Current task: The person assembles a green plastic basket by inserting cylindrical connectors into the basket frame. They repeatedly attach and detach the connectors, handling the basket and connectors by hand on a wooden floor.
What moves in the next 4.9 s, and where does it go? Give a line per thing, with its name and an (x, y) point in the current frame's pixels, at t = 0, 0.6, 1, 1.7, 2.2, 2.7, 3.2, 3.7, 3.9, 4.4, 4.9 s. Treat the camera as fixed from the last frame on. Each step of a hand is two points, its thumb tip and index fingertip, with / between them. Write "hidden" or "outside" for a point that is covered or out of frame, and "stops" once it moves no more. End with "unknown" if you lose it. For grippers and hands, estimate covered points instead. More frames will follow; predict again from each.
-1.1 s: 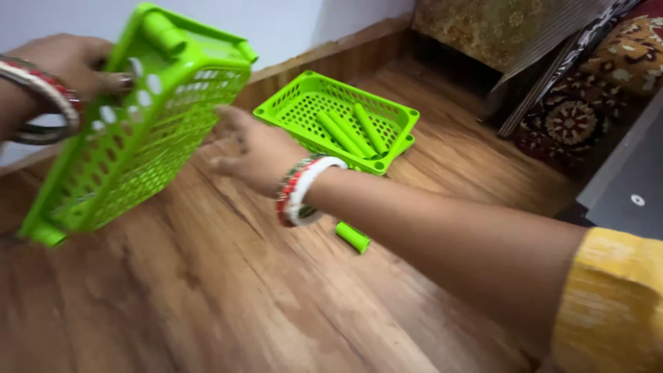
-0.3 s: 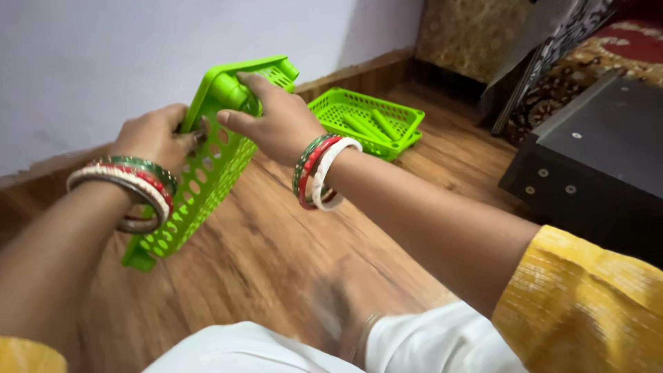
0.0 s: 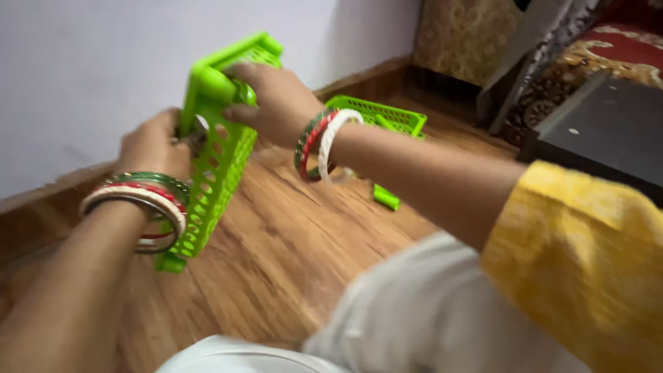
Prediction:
green perforated plastic basket: (215, 155) (233, 144) (240, 138) (238, 138) (233, 128) (241, 117) (243, 118) (234, 123) (235, 126) stops
short green cylindrical connector: (386, 199) (386, 199) (386, 199) (386, 199) (386, 199) (386, 199) (370, 212) (323, 143) (287, 96) (259, 94) (255, 95)
left hand: (194, 137)/(197, 127) (215, 159)/(210, 148) (226, 147)/(219, 140) (228, 174)/(225, 169) (222, 120)/(227, 123) (236, 115)/(241, 122) (234, 112)/(240, 124) (213, 118)/(220, 118) (206, 123)/(213, 123) (216, 125)/(229, 129) (214, 131)/(228, 135)
right hand: (231, 116)/(231, 82) (253, 148)/(257, 114) (266, 197)/(263, 172) (239, 161)/(243, 127) (252, 148)/(243, 116) (360, 200)/(365, 198) (378, 218)/(378, 217) (325, 162)/(322, 155) (291, 138)/(291, 120) (263, 145)/(264, 120) (261, 147)/(261, 123)

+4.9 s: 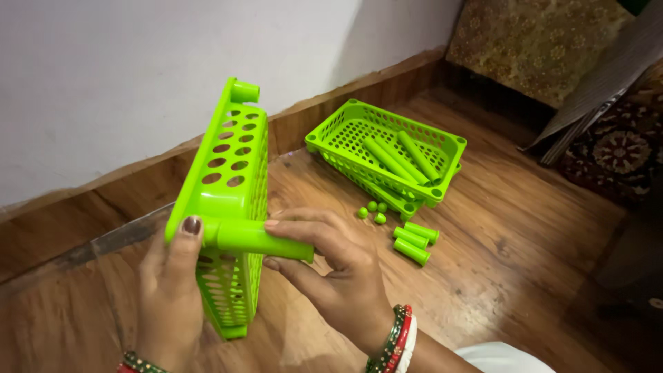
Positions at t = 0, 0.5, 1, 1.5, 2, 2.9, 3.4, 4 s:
green perforated plastic basket: (228, 207) (233, 205) (235, 206) (230, 203) (221, 208) (215, 208) (215, 216) (232, 218)
short green cylindrical connector: (265, 240) (269, 234) (279, 235) (269, 234) (274, 223) (252, 229) (255, 233) (264, 245)
left hand: (189, 223)/(214, 210) (198, 224)/(220, 213) (223, 234)/(235, 215) (203, 233)/(218, 214) (195, 208)/(218, 193) (203, 221)/(226, 202) (195, 223)/(225, 204) (210, 219)/(235, 212)
right hand: (271, 264)/(272, 227) (275, 255)/(275, 218) (273, 255)/(277, 236) (261, 262)/(264, 211) (268, 256)/(266, 213) (294, 191)/(288, 209) (286, 181)/(300, 219) (308, 195)/(309, 209)

